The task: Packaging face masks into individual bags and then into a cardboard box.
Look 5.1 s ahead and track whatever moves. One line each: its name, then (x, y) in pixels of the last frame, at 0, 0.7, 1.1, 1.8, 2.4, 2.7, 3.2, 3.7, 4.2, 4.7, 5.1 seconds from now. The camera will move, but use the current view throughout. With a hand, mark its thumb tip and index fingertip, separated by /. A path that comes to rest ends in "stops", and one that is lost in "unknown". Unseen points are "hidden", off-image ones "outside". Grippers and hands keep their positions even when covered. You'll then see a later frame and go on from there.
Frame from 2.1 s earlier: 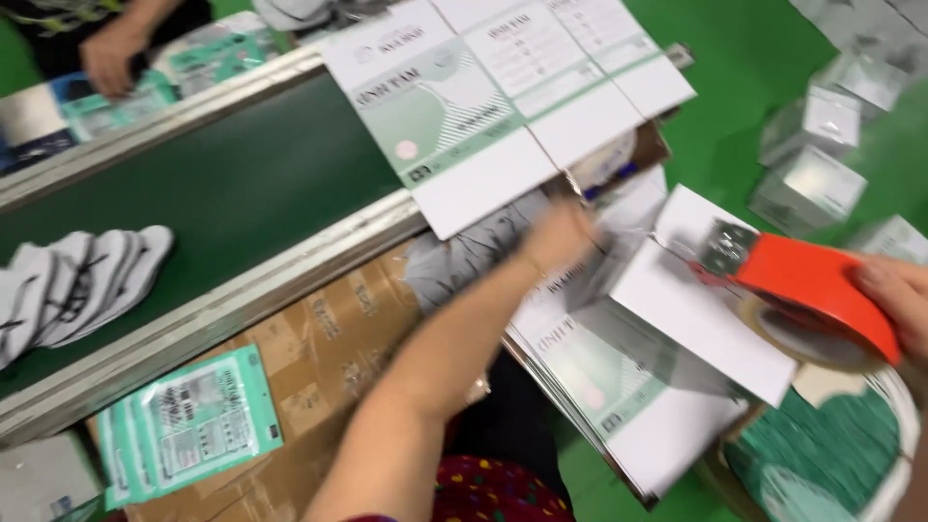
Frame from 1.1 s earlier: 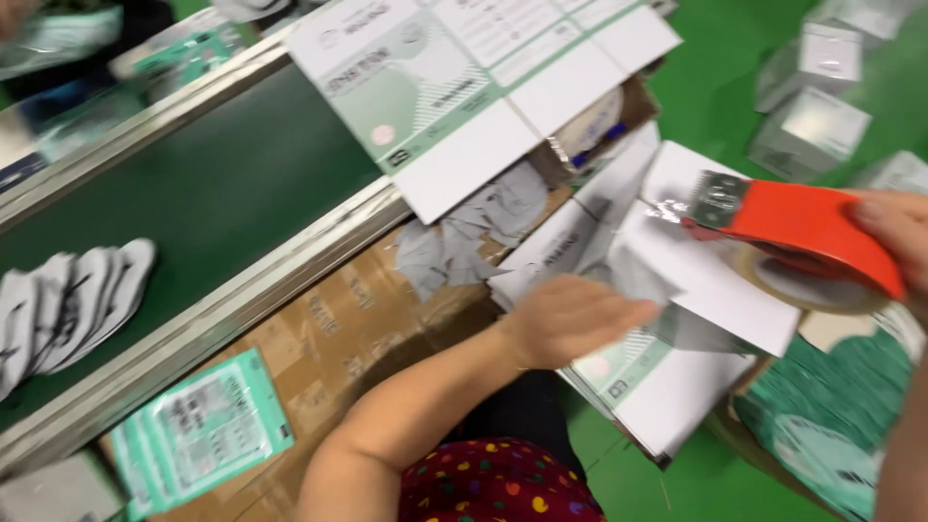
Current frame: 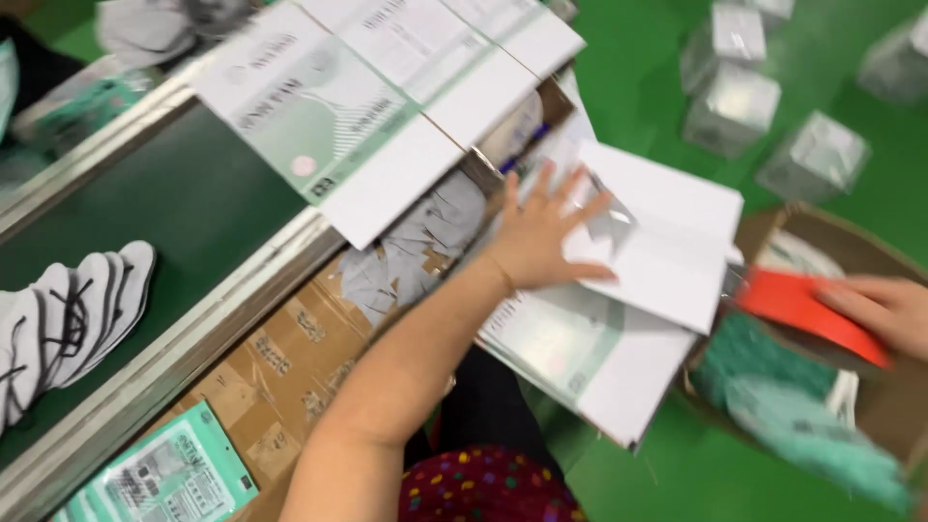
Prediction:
red tape dispenser: (805, 312) (701, 318) (635, 322) (818, 281) (891, 213) (923, 182) outside (845, 177) (786, 201) (802, 195) (786, 204)
white and green cardboard box: (652, 246) (833, 85) (758, 163) (802, 195) stops
white and green cardboard box: (580, 345) (580, 345) (586, 282) (768, 242) (721, 221) (685, 191) (681, 244) (674, 268) (610, 298) stops
left hand: (595, 276)/(591, 188) (598, 170)/(596, 127) (469, 287)/(440, 241) (612, 429)/(634, 386) (629, 304)/(640, 234) (586, 267)/(607, 213) (579, 227)/(560, 147) (584, 229)/(588, 180) (680, 166)/(689, 187) (734, 219)/(711, 161) (678, 153)/(695, 145)

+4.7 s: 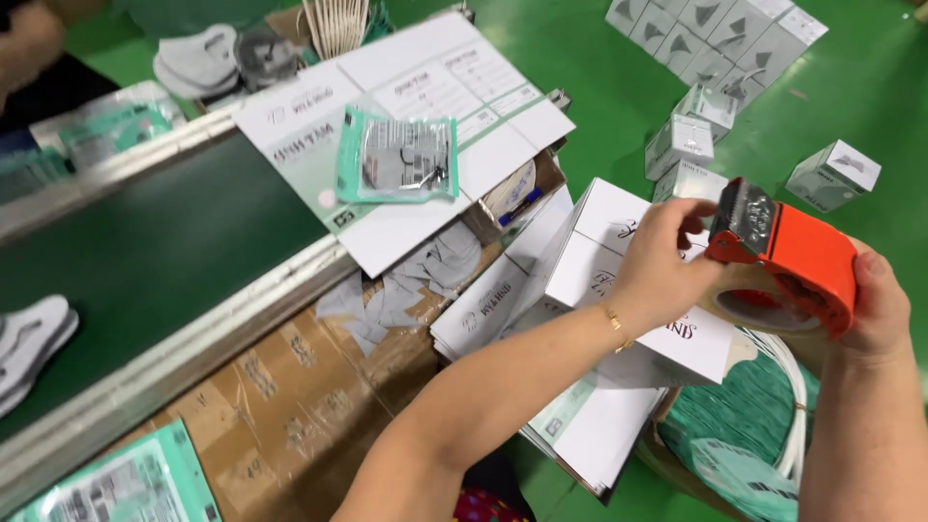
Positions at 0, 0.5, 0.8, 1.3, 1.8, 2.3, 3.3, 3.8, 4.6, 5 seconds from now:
red tape dispenser: (783, 261) (770, 267) (729, 261) (731, 279) hidden hidden (668, 367) (668, 367) hidden hidden
white and green cardboard box: (638, 290) (638, 290) (638, 290) (645, 311) (671, 284) (655, 304) (575, 288) (569, 305) (394, 383) (394, 383)
stack of grey face masks: hidden hidden (205, 253) (205, 253) (205, 253) (205, 253) (205, 253) (205, 253) (361, 376) (315, 445)
left hand: (731, 267)/(709, 220) (683, 211)/(696, 207) (600, 177)/(607, 183) (578, 276)/(546, 225) (621, 303)/(629, 233) (564, 276)/(566, 224) (525, 327)/(513, 249) (508, 395)/(527, 350) (292, 397)/(292, 360) (238, 388)/(246, 361)
right hand: (867, 260)/(794, 249) (863, 259)/(785, 249) (794, 229)/(745, 223) (766, 235)/(731, 238) unknown

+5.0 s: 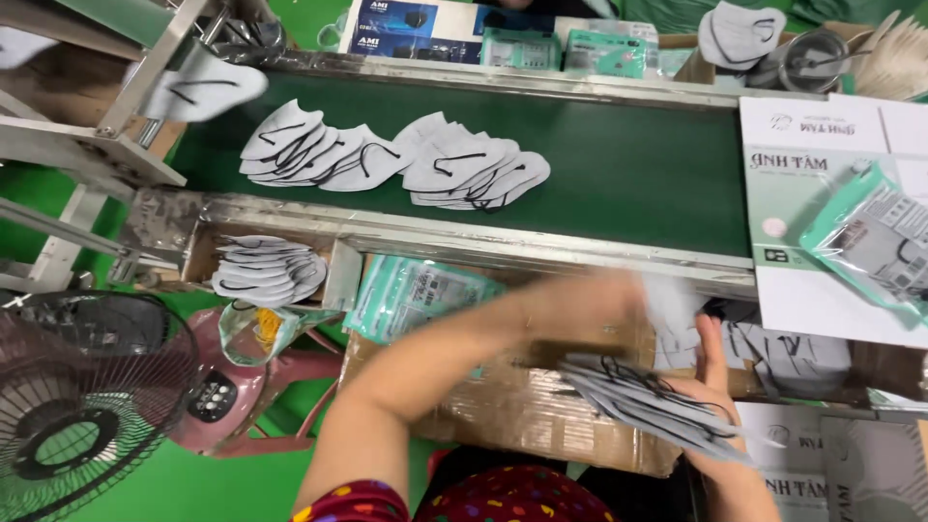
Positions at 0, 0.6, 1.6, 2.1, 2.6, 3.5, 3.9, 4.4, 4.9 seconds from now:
stack of grey face masks: (652, 406) (588, 348) (604, 362) (589, 365) hidden hidden hidden hidden hidden
stack of grey face masks: (471, 164) (471, 164) (471, 164) (471, 164) (471, 164) (650, 183) (765, 393) (605, 378) (569, 383)
teal and clear plastic pouch: (435, 300) (435, 300) (459, 310) (533, 369) (545, 385) (652, 345) (659, 350) stops
left hand: (610, 301)/(634, 288) (562, 380)/(564, 305) (498, 320)/(492, 318) (542, 338)/(536, 324) (562, 342)/(557, 342) (663, 222)/(656, 172) (649, 377)/(671, 324) (589, 260)/(571, 228) (540, 417)/(561, 336)
right hand: (660, 391)/(661, 367) (569, 394)/(599, 345) (585, 377)/(592, 362) (561, 387)/(566, 363) (573, 407)/(569, 398) (690, 385)/(709, 378) (716, 380)/(774, 363) (604, 401)/(615, 380) (574, 413)/(632, 354)

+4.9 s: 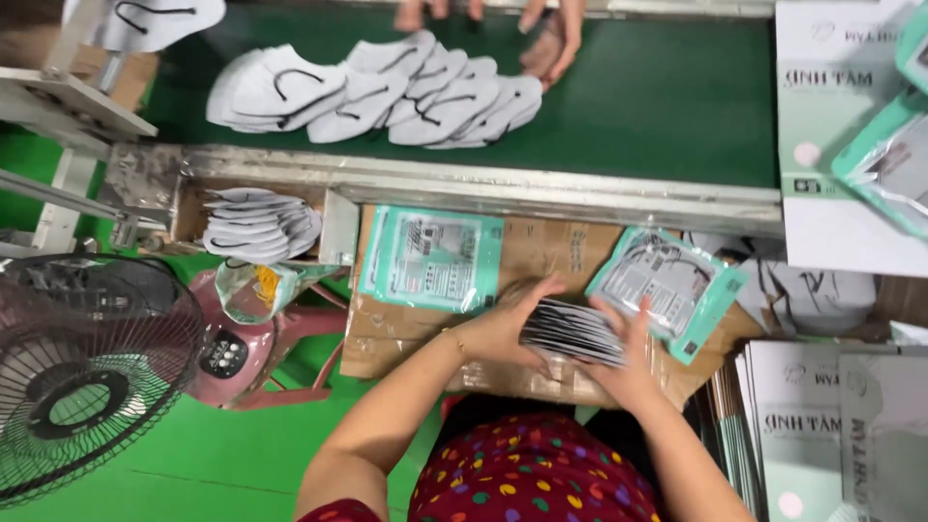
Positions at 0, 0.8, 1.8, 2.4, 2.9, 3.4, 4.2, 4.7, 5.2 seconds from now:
stack of grey face masks: (273, 90) (273, 90) (273, 90) (273, 90) (273, 90) (273, 90) (485, 116) (612, 363) (559, 336)
teal and clear plastic pouch: (439, 260) (437, 265) (522, 364) (539, 349) (546, 352) (554, 354) (695, 283) (703, 289) (703, 289)
left hand: (545, 365)/(565, 283) (475, 267)/(472, 262) (531, 291)/(527, 288) (564, 320)/(552, 309) (569, 330)/(569, 327) (571, 327)/(571, 322) (472, 160)/(485, 119) (442, 158)/(423, 144) (530, 358)/(532, 290)
right hand: (579, 359)/(640, 298) (572, 352)/(577, 327) (569, 341)/(565, 331) (576, 346)/(591, 326) (575, 339)/(571, 335) (580, 339)/(582, 329) (712, 319)/(782, 310) (601, 375)/(601, 350) (556, 362)/(578, 306)

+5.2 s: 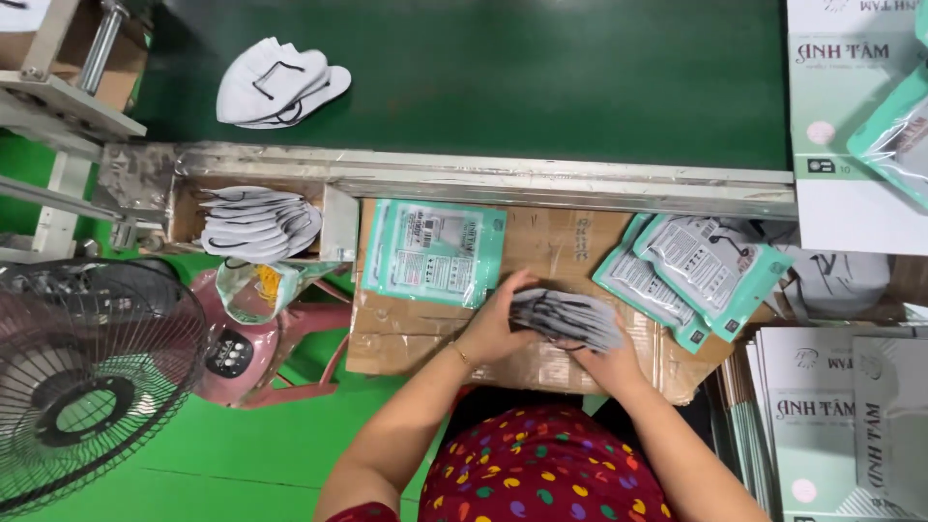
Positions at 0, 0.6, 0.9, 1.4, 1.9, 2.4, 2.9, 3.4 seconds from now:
stack of grey face masks: (566, 319) (568, 318) (574, 291) (578, 302) hidden hidden hidden hidden
teal and clear plastic pouch: (650, 290) (650, 290) (650, 290) (650, 290) (650, 290) (650, 290) (693, 285) (623, 339)
teal and clear plastic pouch: (710, 267) (710, 267) (710, 267) (710, 267) (710, 267) (710, 267) (706, 276) (637, 321)
teal and clear plastic pouch: (442, 254) (444, 249) (490, 259) (524, 355) (561, 344) (587, 345) (737, 268) (673, 305)
left hand: (537, 342)/(538, 273) (485, 262)/(478, 247) (503, 281)/(507, 276) (527, 283)/(524, 280) (556, 293)/(551, 291) (582, 314)/(574, 308) (674, 255)/(631, 206) (578, 335)/(590, 249)
right hand: (563, 345)/(585, 289) (564, 340)/(566, 304) (557, 318)/(555, 303) (573, 329)/(570, 318) (590, 345)/(595, 322) (598, 335)/(605, 333) (740, 303)/(746, 298) (653, 367)/(718, 305)

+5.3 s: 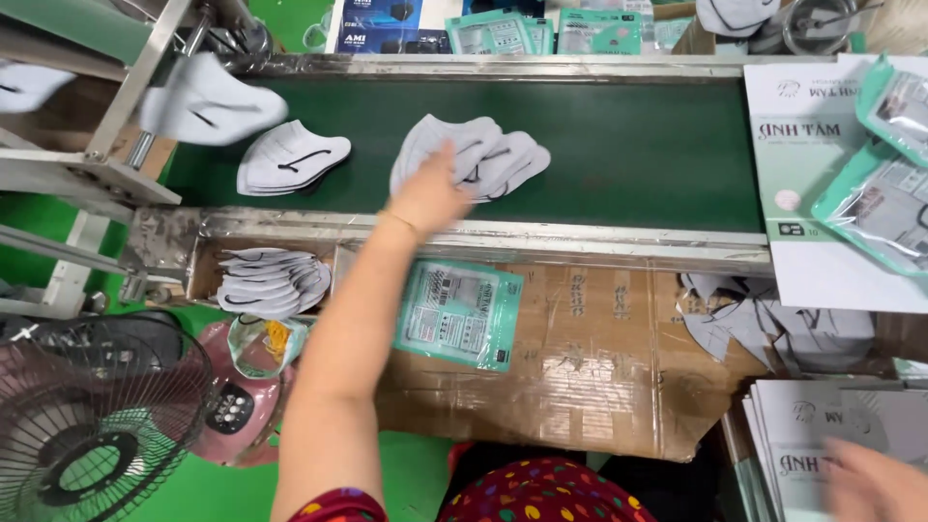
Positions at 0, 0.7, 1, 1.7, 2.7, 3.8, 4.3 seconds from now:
stack of grey face masks: (471, 160) (589, 350) (599, 379) (589, 366) hidden hidden hidden
teal and clear plastic pouch: (460, 315) (460, 315) (460, 315) (458, 314) (534, 405) (593, 372) (627, 343)
left hand: (448, 182)/(443, 139) (563, 372)/(561, 306) (550, 373)/(568, 331) (495, 320)/(493, 314) (575, 360)/(577, 358) (598, 316)/(592, 281) (893, 174)/(847, 138)
right hand: (843, 481)/(838, 446) (585, 373)/(640, 321) (600, 360)/(587, 345) (591, 384)/(587, 353) (556, 405)/(544, 388) (800, 203)/(805, 190) outside

